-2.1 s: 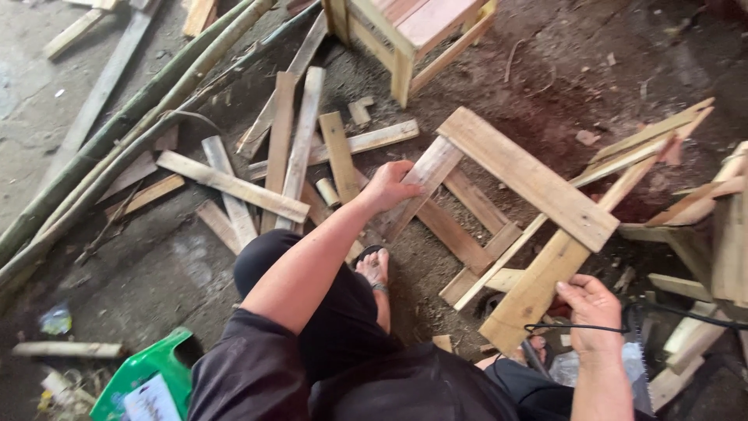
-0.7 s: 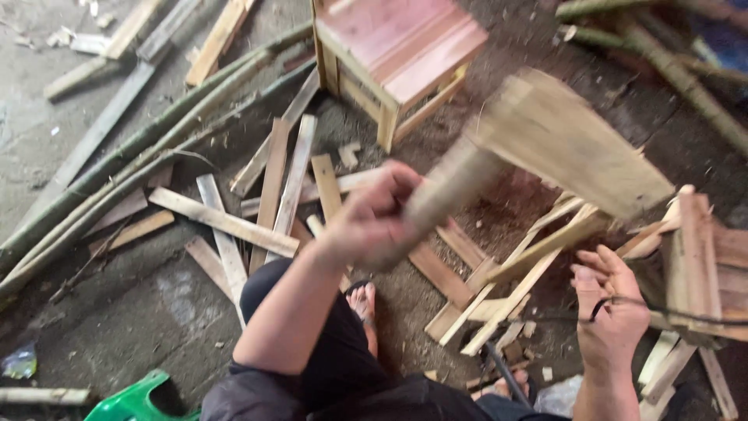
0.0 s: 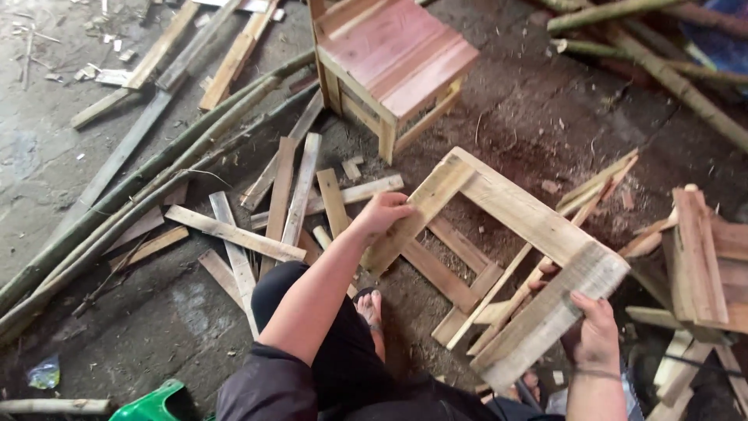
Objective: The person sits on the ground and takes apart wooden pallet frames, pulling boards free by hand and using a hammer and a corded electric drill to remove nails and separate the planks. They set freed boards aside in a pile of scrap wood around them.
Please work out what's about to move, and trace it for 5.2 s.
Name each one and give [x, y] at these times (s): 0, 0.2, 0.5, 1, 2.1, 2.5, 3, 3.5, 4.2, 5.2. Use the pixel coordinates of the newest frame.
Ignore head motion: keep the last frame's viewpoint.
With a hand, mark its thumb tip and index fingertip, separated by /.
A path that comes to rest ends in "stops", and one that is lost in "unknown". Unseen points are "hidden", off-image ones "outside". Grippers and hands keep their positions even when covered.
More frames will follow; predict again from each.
U-shaped wooden frame of three boards: [528, 213] [515, 225] [510, 224] [525, 154] [543, 232] [519, 201] [521, 196] [498, 192] [519, 211] [516, 188]
left hand: [417, 211]/[415, 212] [414, 224]/[413, 224] [410, 220]/[409, 222] [408, 196]/[404, 197] [430, 232]/[438, 224] [426, 214]/[430, 205] [422, 210]/[428, 208] [411, 208]/[417, 207] [411, 217]/[416, 204] [408, 211]/[415, 194]
right hand: [576, 299]/[567, 266] [567, 304]/[577, 283] [570, 299]/[571, 282] [554, 258]/[569, 232] [615, 313]/[617, 297] [554, 315]/[554, 294] [526, 356]/[524, 344] [515, 346]/[514, 331] [598, 277]/[604, 279] [578, 275]/[580, 265]

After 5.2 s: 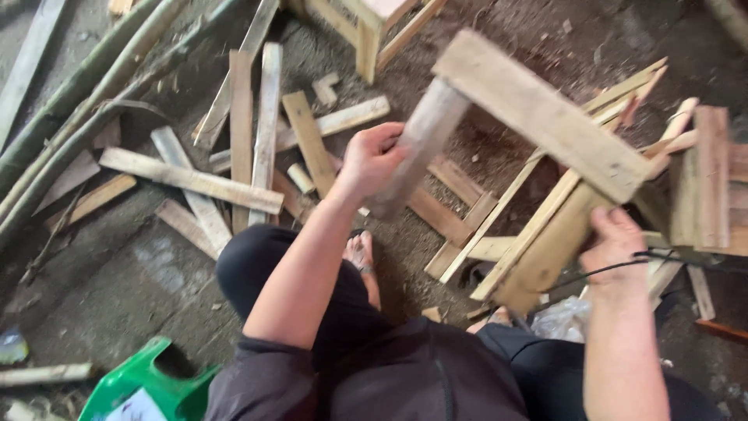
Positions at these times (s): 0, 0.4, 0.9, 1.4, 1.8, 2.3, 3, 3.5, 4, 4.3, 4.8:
U-shaped wooden frame of three boards: [542, 117] [530, 136] [510, 138] [511, 138] [510, 141] [511, 149] [529, 148] [525, 149] [521, 149] [522, 148] [517, 153]
left hand: [404, 154]/[413, 131] [413, 162]/[420, 134] [408, 161]/[411, 138] [408, 159]/[415, 138] [408, 159]/[415, 140] [404, 163]/[414, 144] [507, 202]/[502, 196] [554, 197]/[552, 197] [547, 198]/[544, 192] [551, 198]/[547, 202] [544, 202]/[543, 200]
right hand: [595, 218]/[600, 207] [561, 238]/[567, 210] [513, 294]/[514, 277] [507, 296]/[510, 278] [505, 298]/[510, 281] [509, 302]/[516, 279] [516, 297]/[520, 286] [521, 302]/[522, 293] [523, 305]/[524, 293] [517, 303]/[519, 286] [509, 306]/[513, 285]

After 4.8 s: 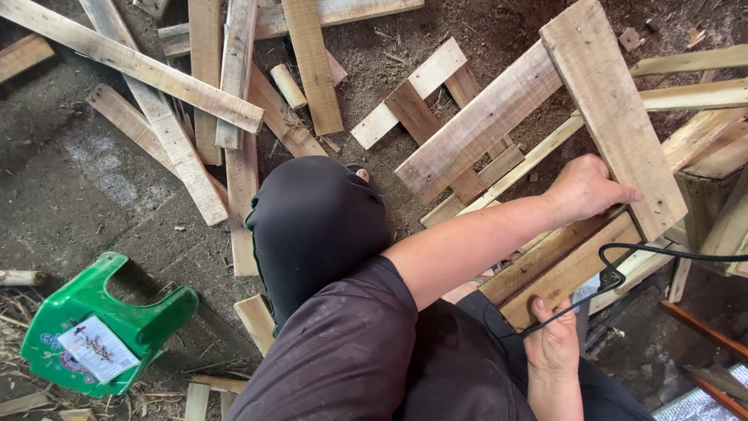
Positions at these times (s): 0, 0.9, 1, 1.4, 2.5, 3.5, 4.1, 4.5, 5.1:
U-shaped wooden frame of three boards: [614, 119] [615, 118] [611, 121] [600, 121] [604, 125] outside outside outside outside
claw hammer with dark handle: [491, 241] [491, 241] [491, 241] [491, 241] [491, 241] [491, 241] [491, 241] [511, 240] [572, 235]
left hand: [629, 200]/[620, 191] [634, 198]/[612, 199] [636, 199]/[606, 200] [635, 194]/[626, 191] [645, 190]/[638, 190] outside outside [558, 94]/[612, 67] outside
right hand: [535, 304]/[544, 279] [645, 270]/[650, 263] [666, 248]/[687, 238] [656, 205]/[670, 192] [678, 215]/[681, 212] outside [571, 354]/[571, 344] [522, 208]/[530, 192] unknown

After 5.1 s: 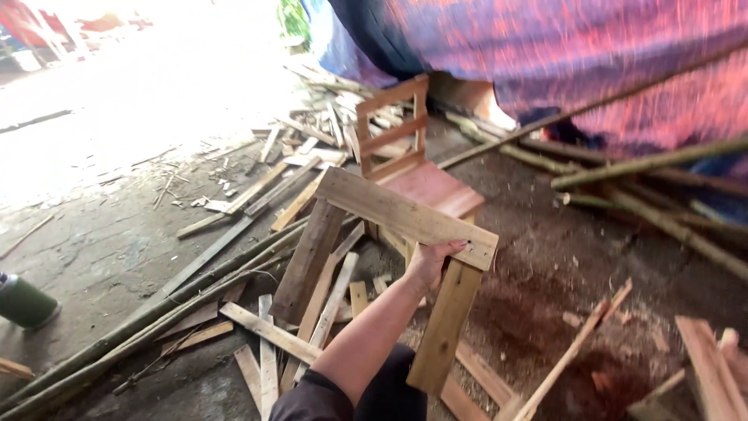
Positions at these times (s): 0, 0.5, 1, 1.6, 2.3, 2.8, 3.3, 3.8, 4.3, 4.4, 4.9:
U-shaped wooden frame of three boards: [406, 218] [346, 253] [287, 289] [269, 293] [301, 305] [327, 273] [360, 252] [387, 269] [412, 280] [423, 287] [446, 309]
claw hammer with dark handle: [540, 354] [516, 322] [397, 272] [378, 293] [419, 321] [428, 332] [410, 354] [430, 323] [466, 320] [476, 316] [482, 320]
left hand: [461, 246]/[449, 227] [408, 271]/[405, 239] [351, 262]/[353, 236] [329, 268]/[329, 244] [362, 305]/[366, 276] [385, 302]/[385, 278] [395, 301]/[402, 277] [407, 306]/[411, 288] [432, 333]/[441, 313] [439, 341]/[445, 331] [455, 369]/[468, 353]

